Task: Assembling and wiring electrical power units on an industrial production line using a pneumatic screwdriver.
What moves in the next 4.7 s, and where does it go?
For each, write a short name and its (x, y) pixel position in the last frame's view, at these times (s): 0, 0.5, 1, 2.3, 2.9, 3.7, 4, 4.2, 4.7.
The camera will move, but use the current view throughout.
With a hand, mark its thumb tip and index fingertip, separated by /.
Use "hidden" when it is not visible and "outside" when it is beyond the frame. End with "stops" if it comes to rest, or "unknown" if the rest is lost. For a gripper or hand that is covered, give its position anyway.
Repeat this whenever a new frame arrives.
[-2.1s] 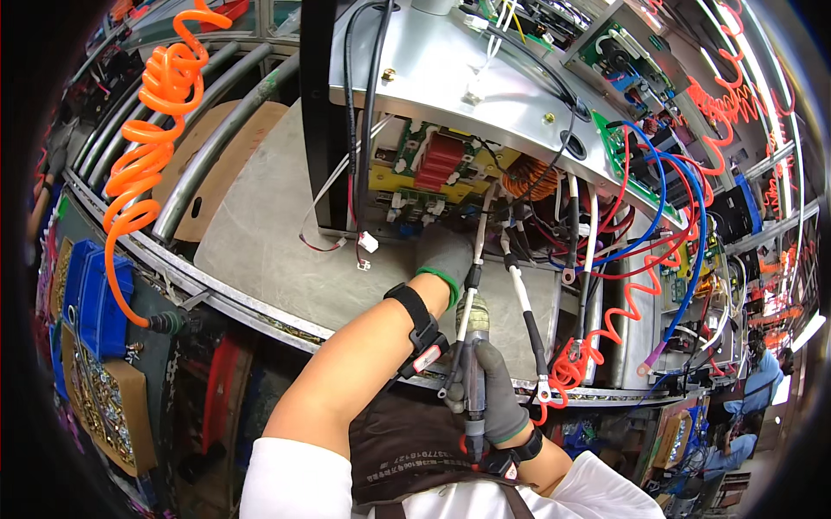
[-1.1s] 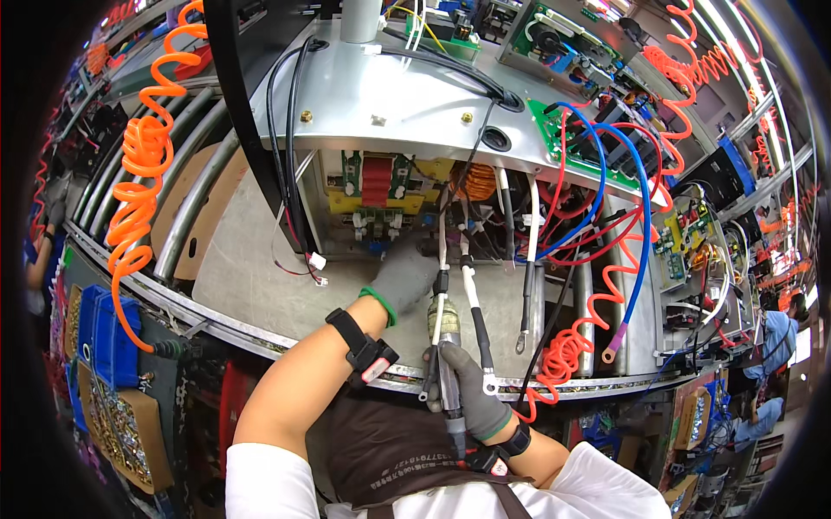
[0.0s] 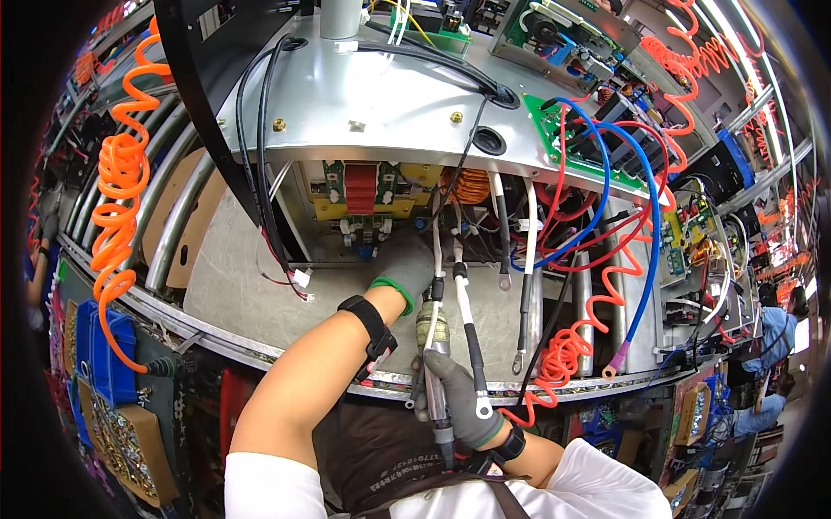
left hand: (436, 239)/(414, 245) (432, 238)/(411, 244) (425, 238)/(413, 240) (439, 278)/(427, 272) (434, 280)/(426, 268) (424, 275)/(419, 266) stops

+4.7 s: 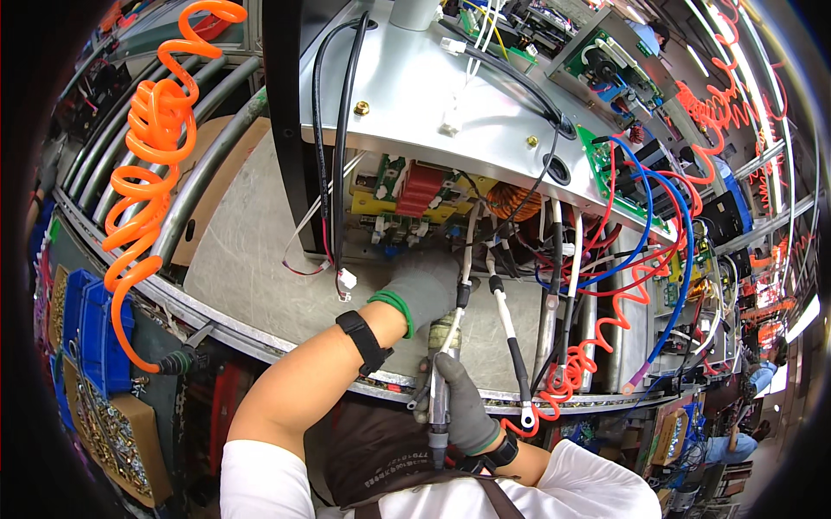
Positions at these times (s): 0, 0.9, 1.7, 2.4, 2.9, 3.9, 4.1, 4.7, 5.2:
left hand: (453, 285)/(442, 273) (458, 281)/(443, 270) (454, 277)/(442, 267) (447, 280)/(439, 259) (433, 269)/(425, 248) (439, 270)/(425, 250) stops

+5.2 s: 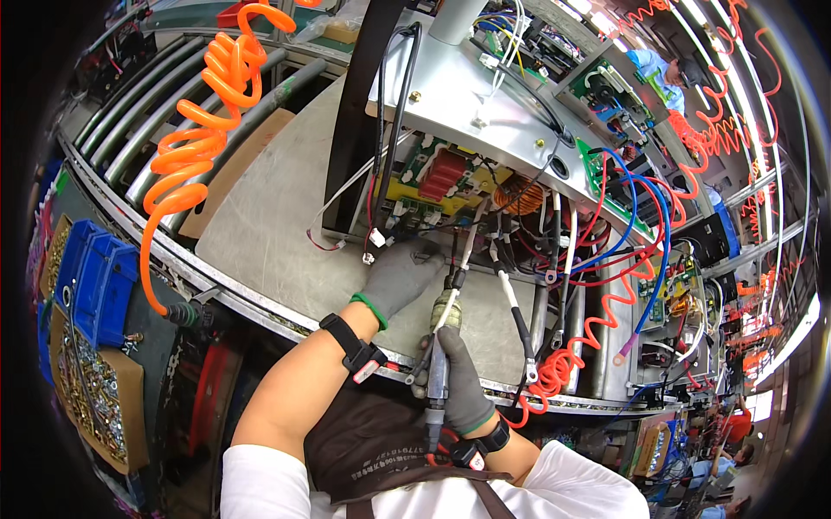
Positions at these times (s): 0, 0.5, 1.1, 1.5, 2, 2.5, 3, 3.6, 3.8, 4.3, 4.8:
pneumatic screwdriver: (441, 344) (437, 345) (463, 396) (494, 396) (493, 394) (505, 391) (506, 391) (505, 387) (505, 386) (480, 380) (468, 355)
left hand: (438, 261)/(431, 248) (438, 259)/(432, 252) (429, 250)/(425, 239) (430, 214)/(430, 218) (417, 216)/(417, 221) (467, 269)/(450, 248) (473, 275)/(469, 229) (472, 279)/(462, 226) (473, 281)/(467, 227) (459, 318)/(450, 287) (455, 316)/(454, 286)
right hand: (449, 328)/(423, 347) (441, 330)/(420, 348) (457, 400)/(447, 413) (487, 408)/(477, 408) (490, 412)/(475, 409) (511, 397)/(484, 406) (513, 394)/(486, 396) (509, 394)/(482, 394) (506, 394)/(482, 395) (479, 385)/(458, 392) (462, 348)/(445, 357)

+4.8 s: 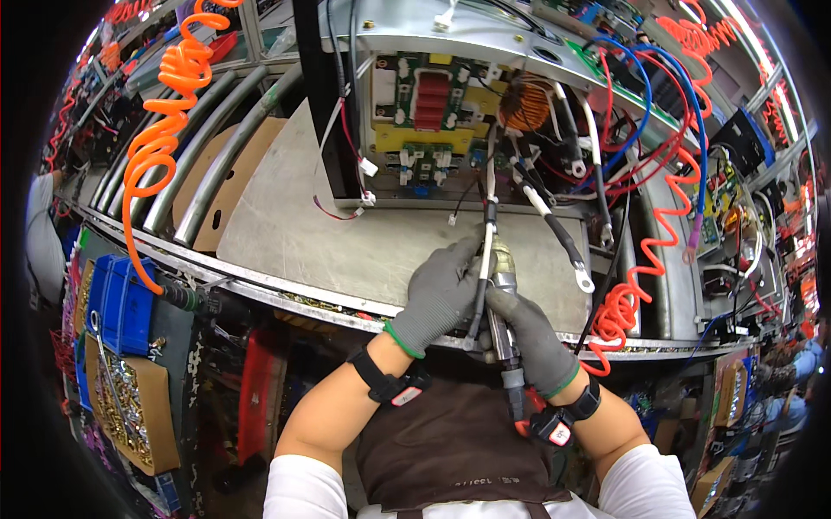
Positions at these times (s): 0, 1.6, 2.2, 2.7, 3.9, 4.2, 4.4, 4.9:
pneumatic screwdriver: (503, 301) (497, 297) (495, 294) (493, 294) (489, 297) (511, 339) (545, 353) (555, 343)
left hand: (483, 263)/(477, 231) (483, 271)/(477, 236) (480, 269)/(475, 235) (477, 265)/(474, 235) (471, 250)/(472, 226) (472, 250)/(459, 222) (493, 247)/(474, 198) (473, 220)/(447, 198)
right hand: (492, 292)/(479, 310) (498, 287)/(472, 310) (498, 284)/(472, 307) (497, 284)/(473, 306) (499, 269)/(464, 303) (518, 340)/(486, 354) (548, 356)/(514, 361) (559, 349)/(535, 373)

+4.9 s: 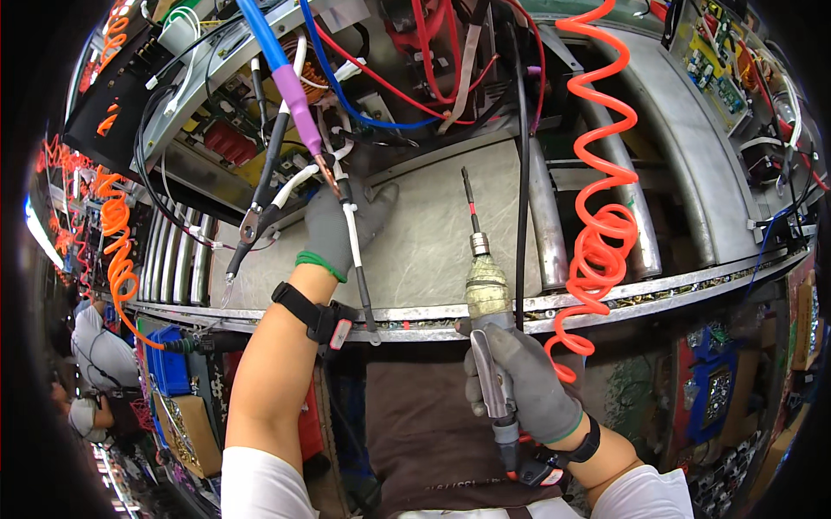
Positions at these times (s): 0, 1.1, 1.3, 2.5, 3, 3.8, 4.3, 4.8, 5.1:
pneumatic screwdriver: (491, 319) (484, 318) (483, 315) (622, 415) hidden hidden hidden hidden hidden
metal power unit chassis: (292, 52) (292, 52) (292, 52) (292, 52) (292, 52) (292, 52) (315, 33) (357, 77) (339, 81)
left hand: (392, 194)/(362, 183) (339, 150)/(350, 158) (343, 152)/(355, 163) (367, 170)/(368, 184) (540, 134)/(501, 111) (560, 114)/(518, 109) (383, 320)/(401, 322) (151, 211)/(164, 214) (99, 191)/(111, 184)
right hand: (489, 329)/(473, 360) (485, 327)/(460, 356) (486, 322)/(457, 350) (632, 444)/(640, 399) unknown

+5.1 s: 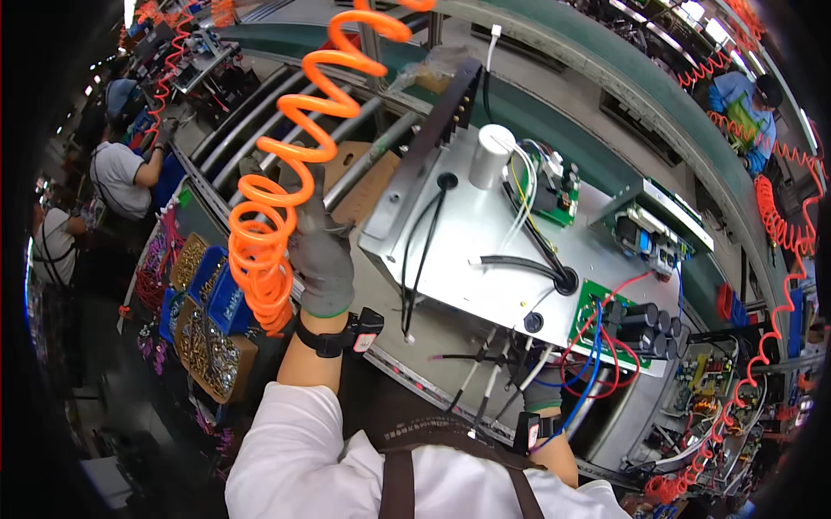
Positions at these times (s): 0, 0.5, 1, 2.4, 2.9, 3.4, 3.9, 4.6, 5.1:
metal power unit chassis: (532, 272) (536, 261) (536, 249) stops
thin black wire with white connector: hidden hidden hidden hidden (436, 329) (418, 366) (449, 359) (501, 314) (514, 285)
left hand: (297, 187)/(300, 162) (345, 160)/(293, 136) (396, 245)/(374, 218) (406, 329)/(398, 315) (407, 334)/(402, 328) (361, 441)/(399, 403) (455, 366)/(463, 359) (498, 290)/(489, 304) (506, 292)/(497, 307)
right hand: (555, 343)/(537, 326) (492, 338)/(507, 313) (542, 407)/(526, 408) (465, 301)/(503, 283) (431, 340)/(439, 328) (427, 379)/(431, 362) (442, 390)/(454, 372) (497, 372)/(518, 340) (518, 309)/(530, 279)

